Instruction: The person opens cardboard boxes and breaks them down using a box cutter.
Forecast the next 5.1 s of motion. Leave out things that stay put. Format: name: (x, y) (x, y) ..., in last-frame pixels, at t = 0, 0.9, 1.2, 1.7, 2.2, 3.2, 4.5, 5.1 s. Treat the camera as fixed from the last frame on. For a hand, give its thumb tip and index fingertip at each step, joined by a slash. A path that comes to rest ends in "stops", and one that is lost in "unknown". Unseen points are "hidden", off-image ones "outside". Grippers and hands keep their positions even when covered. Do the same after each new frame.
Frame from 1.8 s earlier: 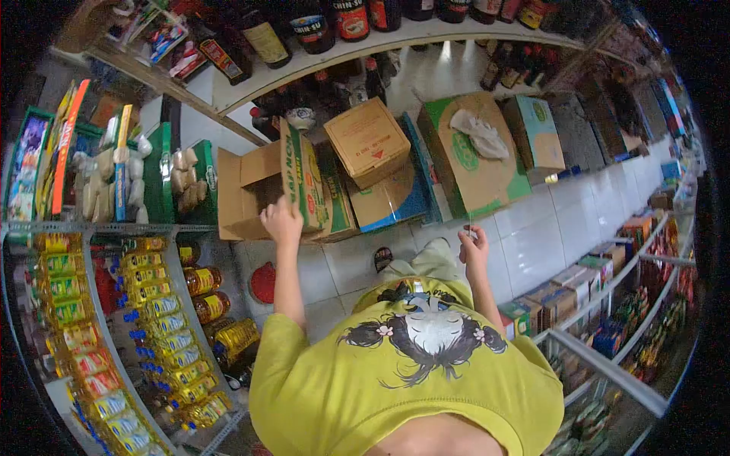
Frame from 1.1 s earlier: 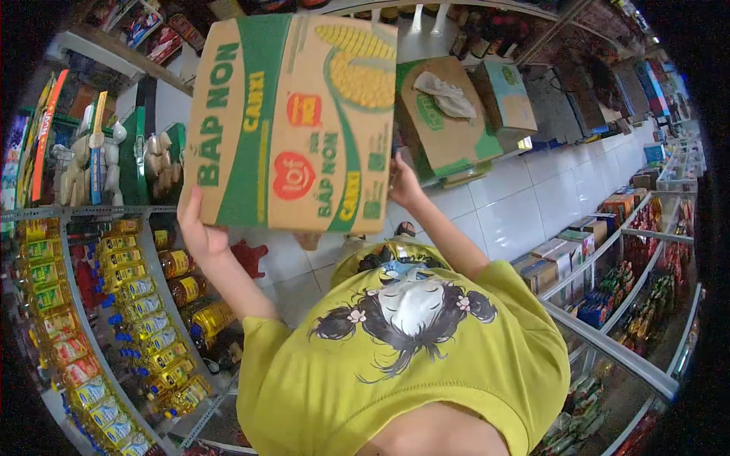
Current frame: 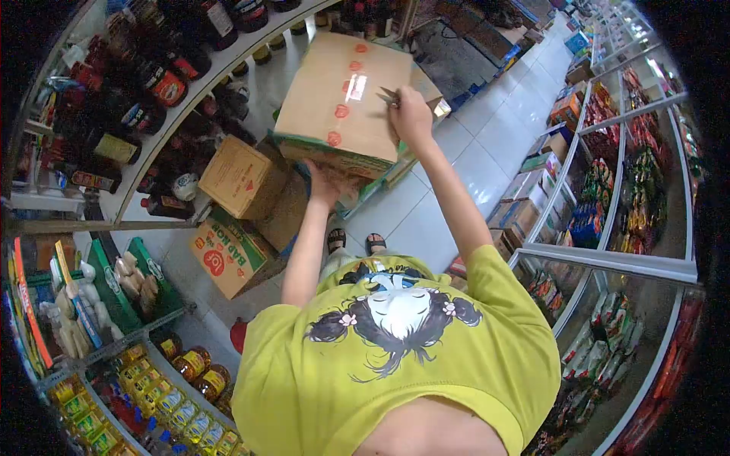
cardboard box with green corn print and red-logo tape: (342, 105) (317, 98) (318, 100) (323, 89) (323, 89) (351, 76) (347, 90) (322, 83)
small metal snips (cutter): (390, 97) (284, 80) (284, 77) (311, 128) (382, 84) (558, 132) (396, 51) (490, 71)
strip of packing tape with red logos: (347, 194) (301, 184) (277, 206) (273, 153) (349, 109) (489, 114) hidden hidden
left hand: (304, 156)/(327, 145) (300, 188)/(309, 197) (279, 214)/(288, 216) (279, 155)/(288, 152) (331, 140)/(342, 129) (344, 106)/(329, 65) (271, 108)/(279, 99) (370, 132)/(362, 107)
right hand: (392, 102)/(399, 96) (292, 86)/(294, 76) (291, 85)/(296, 76) (290, 163)/(284, 124) (360, 95)/(357, 92) (566, 123)/(557, 112) (404, 87)/(377, 53) (498, 60)/(477, 60)

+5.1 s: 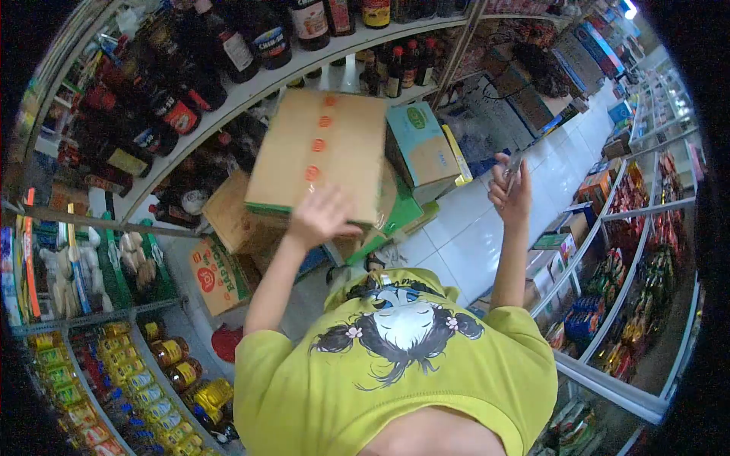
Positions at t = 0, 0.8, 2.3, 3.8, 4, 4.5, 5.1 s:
cardboard box with green corn print and red-logo tape: (319, 157) (334, 159) (334, 163) (334, 169) stops
small metal snips (cutter): (510, 173) (331, 224) (332, 221) (315, 217) (315, 216) (311, 217) (306, 215)
left hand: (355, 226)/(351, 199) (298, 199)/(298, 177) (271, 184)/(265, 161) (273, 188)/(272, 162) stops
right hand: (523, 161)/(499, 157) (331, 236)/(333, 227) (328, 231)/(344, 234) (312, 226)/(327, 227) (311, 226)/(326, 226) (310, 225)/(323, 226) (303, 225)/(314, 228)

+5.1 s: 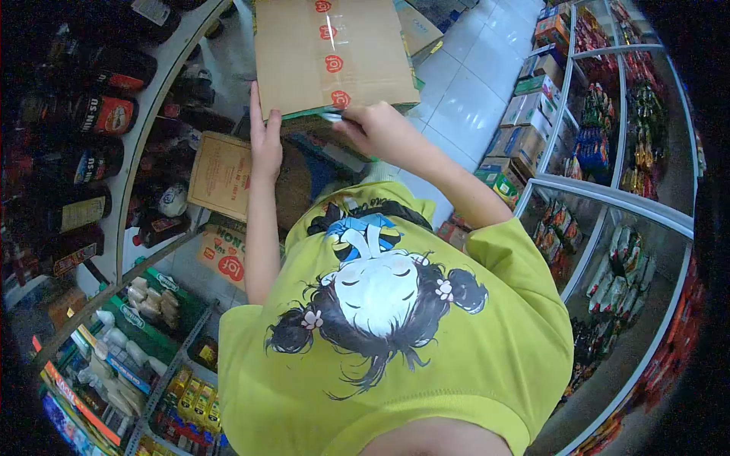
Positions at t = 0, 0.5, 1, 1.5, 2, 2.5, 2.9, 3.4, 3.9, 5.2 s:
cardboard box with green corn print and red-logo tape: (333, 63) (334, 48) (333, 39) (349, 48) (331, 52) (339, 36) (347, 32) (350, 32) (343, 39) (334, 35)
small metal snips (cutter): (335, 116) (375, 118) (425, 83) (402, 97) (366, 120) (441, 61) (434, 66) (429, 54) (419, 45) (404, 34)
left hand: (277, 108)/(256, 83) (312, 100)/(320, 62) (314, 111)/(319, 69) (288, 50)/(260, 23) (270, 16)/outside (389, 91)/(387, 49) (374, 95)/(379, 58) (380, 96)/(386, 58) (385, 104)/(390, 67) (380, 92)/(385, 56)
right hand: (338, 128)/(350, 127) (379, 130)/(378, 128) (433, 70)/(423, 76) (369, 138)/(364, 134) (373, 120)/(351, 126) (446, 48)/(431, 65) (428, 44)/(421, 60) (431, 41)/(426, 58) (427, 45)/(426, 63) (413, 32)/(413, 45)

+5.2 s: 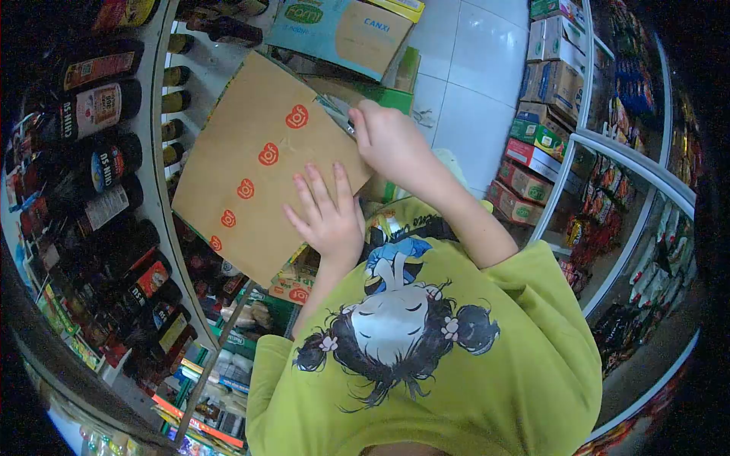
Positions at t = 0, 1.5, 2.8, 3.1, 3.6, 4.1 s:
cardboard box with green corn print and red-logo tape: (269, 165) (277, 172) (276, 175) (281, 175) hidden hidden
small metal snips (cutter): (343, 120) (346, 115) (343, 117) (346, 100) (357, 122) (337, 113)
right hand: (353, 114)/(364, 123) (353, 135)/(375, 123) (349, 137)/(368, 131) (348, 118)/(369, 114) (364, 142)/(386, 138) (342, 133)/(365, 120)

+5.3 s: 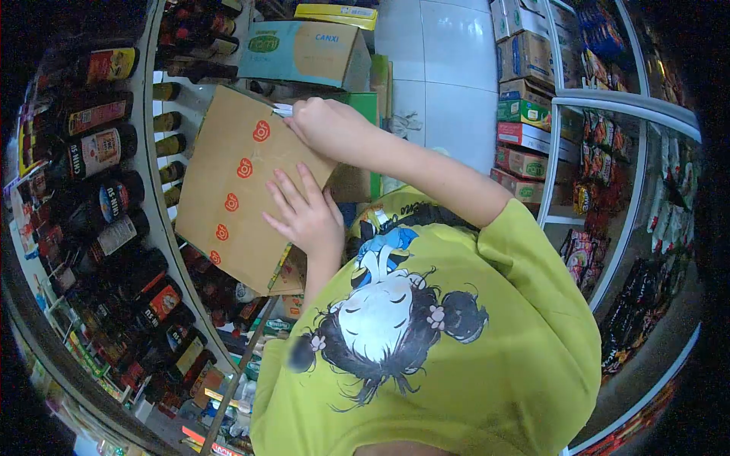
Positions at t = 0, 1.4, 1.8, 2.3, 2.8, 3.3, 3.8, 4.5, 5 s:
cardboard box with green corn print and red-logo tape: (251, 185) (252, 187) (252, 187) (253, 187) (254, 193) (245, 208) (232, 240) (277, 206) (282, 209)
small metal snips (cutter): (284, 109) (272, 109) (274, 105) (265, 104) (287, 102) (311, 102) (245, 102) (289, 139) (373, 228)
right hand: (289, 127)/(306, 123) (287, 123)/(294, 120) (285, 116)/(298, 106) (267, 116)/(286, 108) (275, 77)/(304, 81) (305, 116)/(301, 115) (245, 123)/(235, 113) (298, 157)/(279, 144) (379, 239)/(368, 220)

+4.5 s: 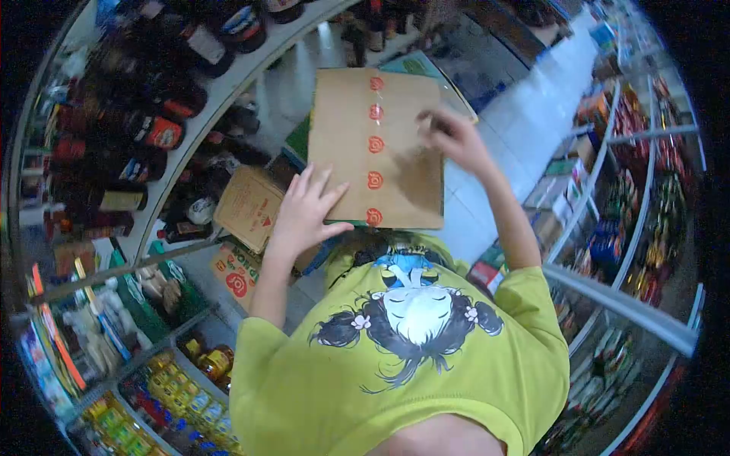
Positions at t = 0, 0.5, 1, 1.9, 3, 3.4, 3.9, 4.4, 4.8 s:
cardboard box with green corn print and red-logo tape: (375, 148) (377, 153) (383, 160) (380, 153) (392, 164) stops
small metal snips (cutter): (431, 123) (415, 218) (413, 232) (398, 211) (396, 256) (397, 258) (399, 261) (398, 261) (434, 248)
left hand: (348, 226)/(345, 187) (347, 220)/(353, 199) (347, 217)/(349, 215) (355, 196)/(353, 184) (380, 228)/(391, 222) (380, 229)/(389, 224) (381, 233)/(385, 225) (381, 233)/(386, 224) (383, 231)/(393, 225)
right hand: (427, 135)/(421, 120) (410, 230)/(418, 210) (411, 239)/(420, 215) (414, 206)/(418, 200) (399, 251)/(384, 259) (400, 251)/(389, 263) (403, 252)/(392, 264) (402, 252)/(393, 266) (426, 265)/(430, 258)

